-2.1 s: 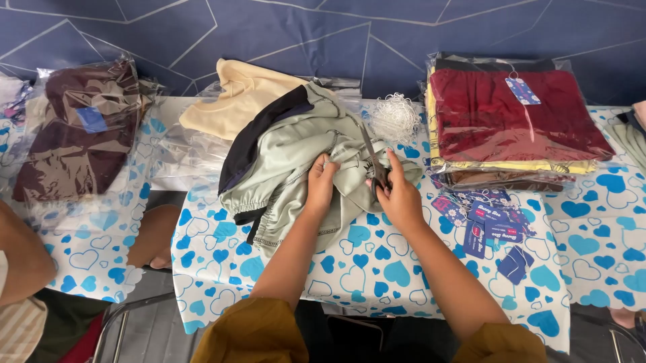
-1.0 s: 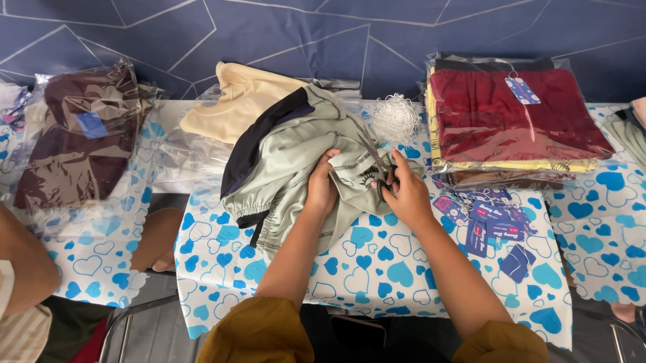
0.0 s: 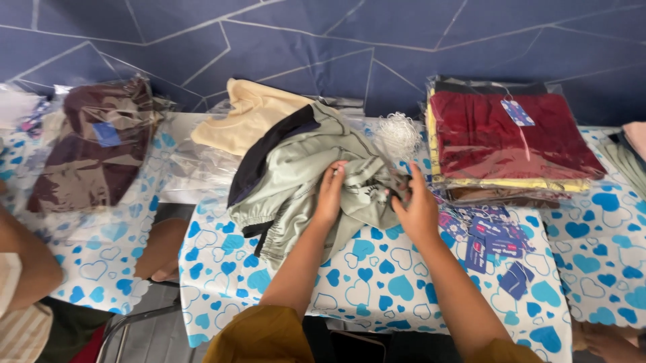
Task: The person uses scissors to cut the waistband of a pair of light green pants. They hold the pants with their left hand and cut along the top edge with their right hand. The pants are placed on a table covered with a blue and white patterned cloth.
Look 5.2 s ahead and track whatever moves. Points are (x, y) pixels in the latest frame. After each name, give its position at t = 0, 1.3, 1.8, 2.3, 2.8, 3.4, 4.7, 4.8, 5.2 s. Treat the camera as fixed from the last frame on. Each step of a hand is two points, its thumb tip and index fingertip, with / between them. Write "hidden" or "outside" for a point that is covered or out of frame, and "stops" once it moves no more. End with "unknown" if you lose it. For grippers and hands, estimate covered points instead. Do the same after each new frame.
black-handled scissors: (398, 182) (387, 201) (387, 194) (382, 195) (393, 185) (378, 173) (386, 171) stops
left hand: (337, 167)/(343, 160) (366, 196)/(367, 198) (343, 181)/(353, 188) (329, 185)/(337, 175) (346, 161)/(360, 171) (349, 163)/(364, 167) (350, 163)/(362, 162) (353, 162)/(365, 164) (355, 162)/(365, 165)
right hand: (391, 198)/(412, 164) (389, 218)/(398, 187) (388, 217)/(401, 193) (387, 219)/(395, 192) (390, 204)/(402, 174) (380, 194)/(389, 167) (388, 193)/(396, 162) (383, 190)/(391, 167) (382, 191)/(391, 172)

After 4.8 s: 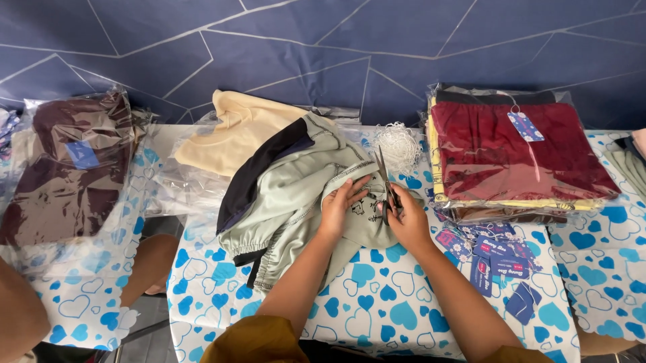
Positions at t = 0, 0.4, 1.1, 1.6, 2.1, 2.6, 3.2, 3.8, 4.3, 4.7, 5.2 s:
left hand: (351, 180)/(362, 179) (353, 180)/(363, 181) (346, 177)/(358, 179) (335, 176)/(348, 178) (335, 176)/(347, 175) (333, 175)/(346, 176) (332, 175)/(346, 175) (332, 175)/(346, 174) (332, 175)/(346, 172) (335, 174)/(344, 179) (346, 175)/(344, 181)

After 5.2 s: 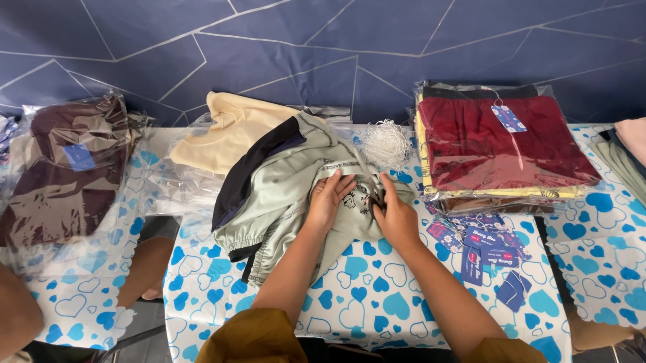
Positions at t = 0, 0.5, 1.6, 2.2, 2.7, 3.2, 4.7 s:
light green pants: (300, 193) (300, 194) (300, 192) (301, 191) (302, 192) (302, 191) (311, 228)
black-handled scissors: (372, 185) (361, 189) (357, 195) (371, 188) (378, 185) (378, 189) (374, 189)
left hand: (339, 171)/(338, 177) (340, 170)/(343, 173) (338, 170)/(342, 172) (335, 170)/(336, 176) (336, 170)/(335, 179) (334, 170)/(334, 181) (347, 279)/(350, 271)
right hand: (376, 206)/(383, 172) (367, 212)/(373, 178) (367, 217)/(363, 184) (375, 211)/(380, 179) (380, 207)/(389, 173) (377, 209)/(387, 174) (360, 211)/(375, 187)

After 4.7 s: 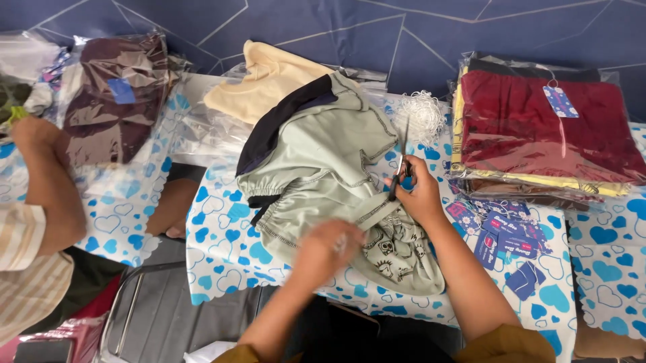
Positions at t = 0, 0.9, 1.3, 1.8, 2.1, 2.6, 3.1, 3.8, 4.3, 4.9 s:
light green pants: (333, 190) (344, 207) (353, 208) (357, 208) (359, 207) (355, 218) (350, 211) (353, 209) stops
black-handled scissors: (402, 161) (410, 195) (407, 141) (423, 140) (437, 138) (374, 175) (384, 176) (391, 174) (388, 178) (398, 173)
left hand: (361, 242)/(366, 235) (264, 274)/(263, 258) (334, 232)/(335, 224) (379, 159)/(384, 157) (365, 154)/(376, 157) (349, 137)/(364, 145) (352, 156)/(358, 145) (356, 166)/(362, 149) (354, 166)/(359, 149) (352, 161)/(358, 141)
right hand: (384, 182)/(403, 160) (411, 219)/(415, 206) (403, 161)/(416, 144) (417, 156)/(434, 138) (418, 148)/(439, 139) (359, 179)/(366, 161) (386, 193)/(389, 163) (400, 187)/(398, 160) (398, 189)/(396, 158) (403, 184)/(406, 153)

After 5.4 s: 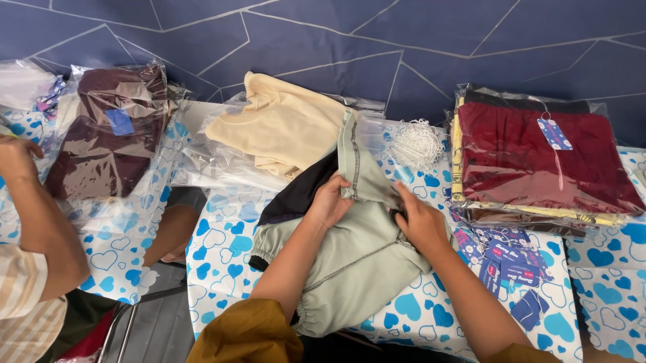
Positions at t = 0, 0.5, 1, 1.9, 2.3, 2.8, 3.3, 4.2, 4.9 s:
black-handled scissors: (392, 203) (384, 203) (379, 205) (379, 206) (383, 205) (376, 208) (375, 208) (386, 204) (394, 198)
left hand: (350, 186)/(356, 165) (348, 181)/(354, 161) (346, 170)/(352, 160) (346, 169)/(351, 158) (346, 168)/(351, 158) (346, 168)/(352, 158) (346, 170)/(351, 159) (349, 170)/(353, 160) (359, 172)/(356, 166)
right hand: (396, 211)/(397, 183) (398, 217)/(389, 188) (394, 218)/(384, 190) (395, 224)/(386, 191) (394, 225)/(387, 192) (393, 225)/(382, 193) (389, 225)/(380, 197) (398, 217)/(391, 189) (399, 212)/(400, 178)

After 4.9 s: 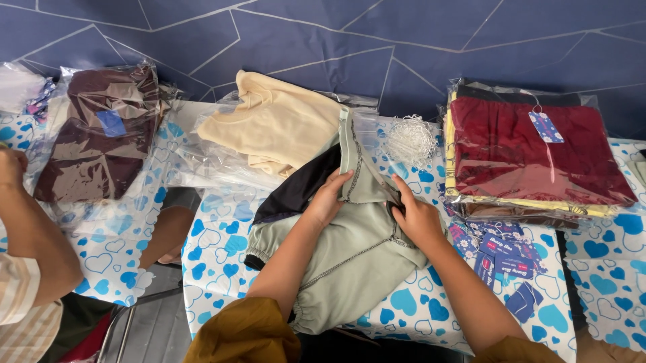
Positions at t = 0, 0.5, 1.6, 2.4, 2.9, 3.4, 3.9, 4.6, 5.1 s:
black-handled scissors: (390, 195) (391, 192) (392, 193) (395, 192) (398, 185) (401, 185) (400, 189) (397, 190) (384, 189)
left hand: (354, 169)/(351, 163) (358, 170)/(356, 165) (360, 172)/(361, 167) (369, 187)/(368, 167) (358, 170)/(353, 169) (359, 178)/(366, 168) (360, 182)/(365, 167) (358, 174)/(366, 173) (366, 182)/(372, 173)
right hand: (395, 209)/(396, 175) (397, 206)/(401, 174) (397, 207)/(397, 174) (397, 206)/(402, 174) (403, 205)/(408, 174) (400, 201)/(411, 173) (397, 204)/(404, 172) (393, 204)/(405, 171) (393, 209)/(394, 176)

